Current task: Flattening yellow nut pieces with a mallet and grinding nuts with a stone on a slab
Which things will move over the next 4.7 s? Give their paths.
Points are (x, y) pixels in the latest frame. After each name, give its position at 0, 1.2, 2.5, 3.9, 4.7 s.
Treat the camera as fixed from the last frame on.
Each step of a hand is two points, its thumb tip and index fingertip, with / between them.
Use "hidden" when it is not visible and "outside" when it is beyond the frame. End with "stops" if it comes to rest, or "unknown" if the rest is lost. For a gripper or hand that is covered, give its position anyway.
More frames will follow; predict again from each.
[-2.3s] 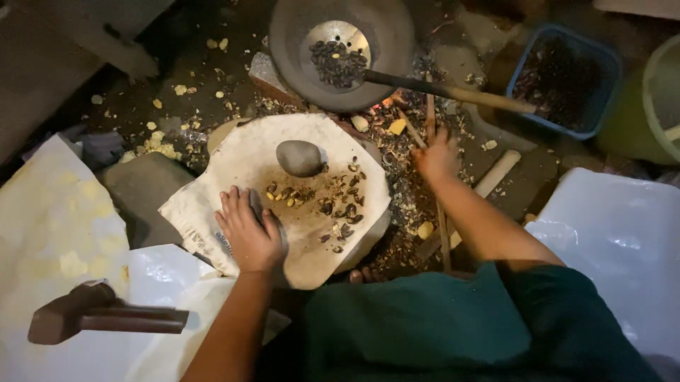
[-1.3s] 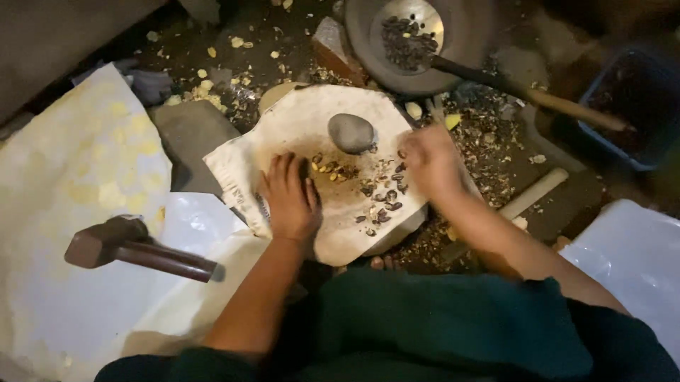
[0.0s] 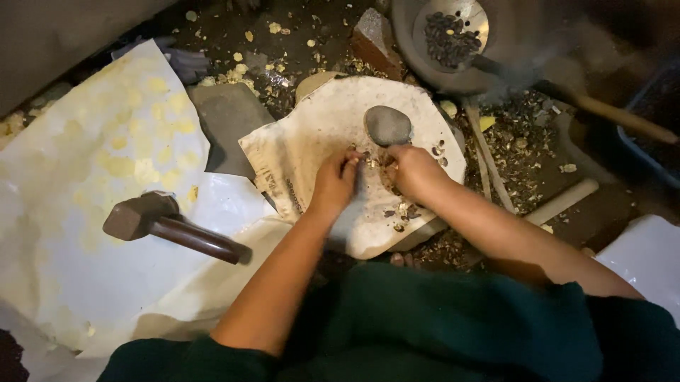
dark brown mallet: (165, 225) (121, 223) (102, 255) (70, 263) (106, 256)
handful of yellow nut kernels: (354, 157) (67, 267) (60, 293) outside hidden
left hand: (355, 163)/(362, 160) (71, 266)/(69, 260) (67, 287)/(57, 282) (11, 318)/outside (20, 251)/(5, 247)
right hand: (388, 179)/(390, 168) (133, 241)/(148, 220) (117, 267)/(128, 241) (97, 277)/(101, 252) (125, 275)/(136, 250)

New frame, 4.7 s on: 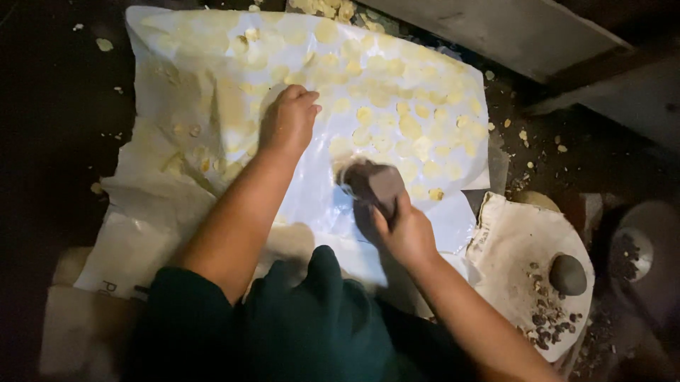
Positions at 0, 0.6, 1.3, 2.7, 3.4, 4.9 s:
dark brown mallet: (380, 191) (383, 198) (380, 199) (348, 109) (464, 139) (465, 175)
perforated metal ladle with wooden handle: (640, 289) (640, 289) (640, 289) (640, 289) (640, 289) (641, 343)
white plastic sheet with flattened yellow chips: (313, 117) (316, 116) (328, 101) stops
left hand: (319, 111)/(315, 97) (224, 52)/(230, 50) (273, 63)/(274, 67) (321, 172)/(313, 146) (353, 220)/(352, 167) (536, 320)/(559, 291)
right hand: (374, 213)/(393, 206) (381, 221)/(401, 201) (378, 222)/(400, 201) (348, 134)/(365, 129) (444, 158)/(463, 163) outside

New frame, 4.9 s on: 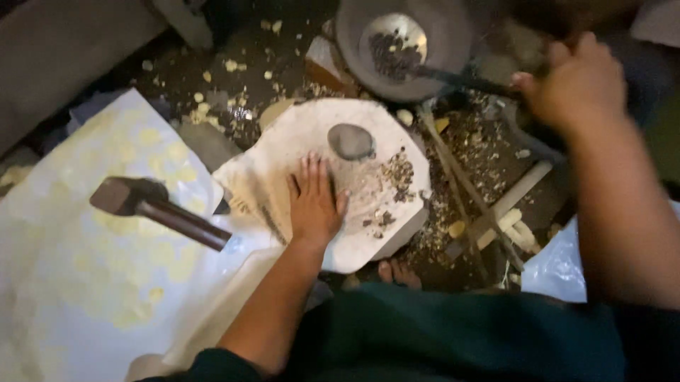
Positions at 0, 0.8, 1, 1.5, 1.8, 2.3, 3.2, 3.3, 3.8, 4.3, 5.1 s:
round grey stone: (350, 141) (350, 141) (350, 141) (350, 141) (350, 141) (350, 141) (373, 173) (370, 171) (376, 181) (369, 182) (355, 173)
perforated metal ladle with wooden handle: (441, 76) (470, 67) (461, 79) (405, 102) stops
handful of dark roasted nuts: hidden hidden (399, 67) (387, 49) (385, 54) (380, 90) (330, 188) (331, 186) (320, 190) (329, 189) (320, 191)
left hand: (347, 193)/(322, 158) (346, 193)/(320, 162) (345, 192)/(319, 161) (342, 193)/(320, 161) (340, 190)/(319, 162) (351, 201)/(311, 163) (344, 199)/(344, 190) (348, 193)/(345, 188) (326, 194)/(329, 178) (343, 189)/(332, 184) (330, 189)/(327, 185)
right hand: (522, 87)/(553, 66) (527, 111)/(518, 106) (529, 115)/(525, 114) (372, 62)/(393, 41) (381, 66)/(386, 54) (380, 85)/(374, 79) (374, 185)/(373, 155) (374, 185)/(370, 157) (372, 188)/(373, 163) (373, 194)/(363, 170) (354, 186)/(349, 160)

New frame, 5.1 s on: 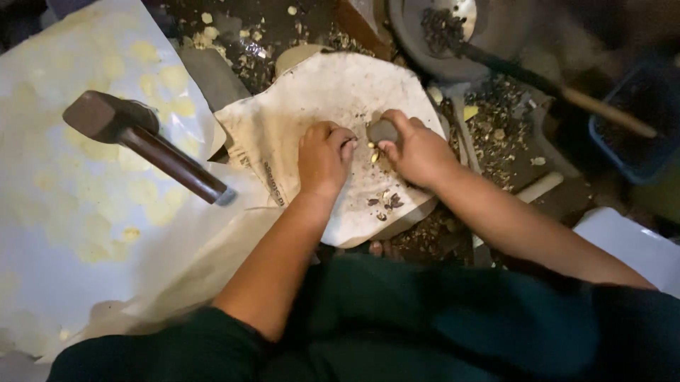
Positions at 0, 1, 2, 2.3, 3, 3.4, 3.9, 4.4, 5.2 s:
round grey stone: (382, 132) (371, 134) (358, 145) (350, 128) (358, 144) (375, 135) (349, 140) (357, 145) (351, 144)
handful of dark roasted nuts: (347, 143) (342, 141) (334, 151) (329, 142) (332, 151) (338, 145) (328, 164) (336, 157) (334, 146)
left hand: (355, 144)/(352, 139) (349, 147)/(345, 141) (341, 150)/(338, 144) (336, 153)/(331, 131) (337, 148)/(331, 145) (343, 146)/(339, 143) (332, 161)/(331, 147) (343, 155)/(334, 148) (333, 166)/(313, 141)
right hand: (383, 146)/(384, 116) (379, 152)/(372, 127) (370, 157)/(357, 125) (360, 149)/(351, 121) (362, 161)/(352, 137) (379, 155)/(375, 125) (357, 153)/(347, 125) (364, 161)/(357, 132) (356, 167)/(346, 136)

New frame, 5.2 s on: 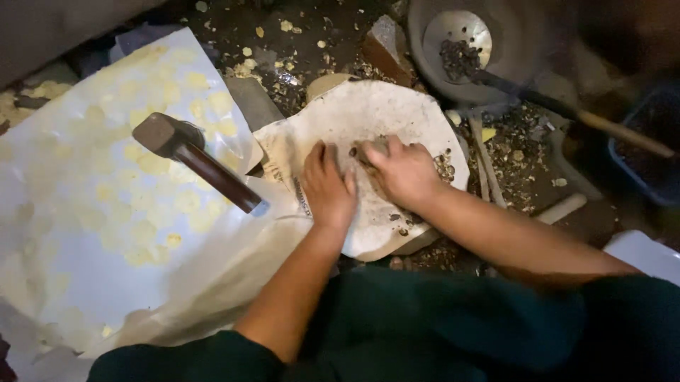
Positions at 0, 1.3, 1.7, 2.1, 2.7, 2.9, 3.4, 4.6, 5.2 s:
dark brown mallet: (188, 152) (188, 152) (188, 152) (188, 152) (188, 152) (188, 152) (188, 152) (148, 133) (43, 216)
round grey stone: (371, 153) (378, 107) stops
handful of yellow nut kernels: hidden (362, 171) (362, 171) (362, 171) (392, 170) (390, 174) (354, 177) (41, 257) (40, 259)
left hand: (354, 172)/(336, 149) (357, 177)/(338, 147) (354, 176)/(339, 150) (360, 175)/(360, 162) (375, 179)/(383, 164) (372, 169)/(379, 166) (349, 160)/(355, 163) (52, 252)/(48, 248) (53, 253)/(40, 254)
right hand: (376, 174)/(368, 144) (371, 161)/(372, 152) (375, 179)/(366, 170) (408, 184)/(403, 173) (406, 181)/(403, 174) (412, 185)/(408, 177) (385, 179)/(383, 174) (136, 159)/(151, 138) (41, 247)/(53, 223)

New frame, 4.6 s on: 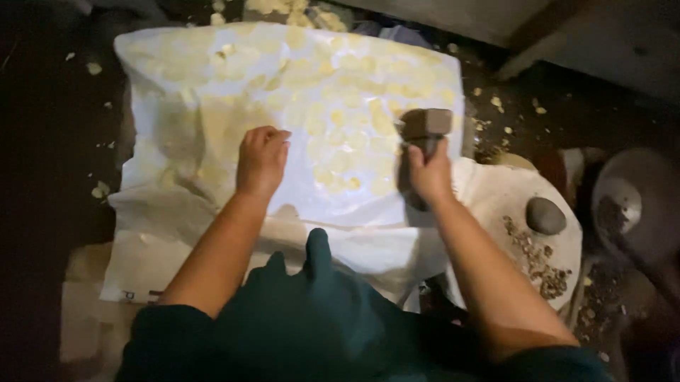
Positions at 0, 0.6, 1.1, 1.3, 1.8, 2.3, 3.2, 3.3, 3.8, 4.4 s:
dark brown mallet: (427, 134) (345, 127) (303, 129) (306, 101) (294, 82) (280, 97) (358, 130) (368, 114) (316, 138) (325, 136)
handful of yellow nut kernels: (278, 138) (279, 140) (252, 148) (249, 147) (262, 143) (242, 154) (294, 147) (294, 150) (253, 169) (258, 170)
left hand: (285, 141)/(288, 137) (290, 144)/(285, 137) (261, 154)/(258, 142) (260, 153)/(255, 146) (273, 142)/(263, 136) (248, 158)/(246, 146) (297, 159)/(295, 139) (300, 161)/(294, 137) (264, 173)/(256, 160) (265, 171)/(257, 166)
right hand: (414, 144)/(432, 140) (337, 149)/(355, 141) (306, 150)/(322, 137) (304, 138)/(325, 123) (279, 120)/(298, 104) (284, 131)/(304, 117) (338, 165)/(360, 157) (345, 154)/(355, 153) (315, 166)/(336, 155) (311, 165)/(336, 155)

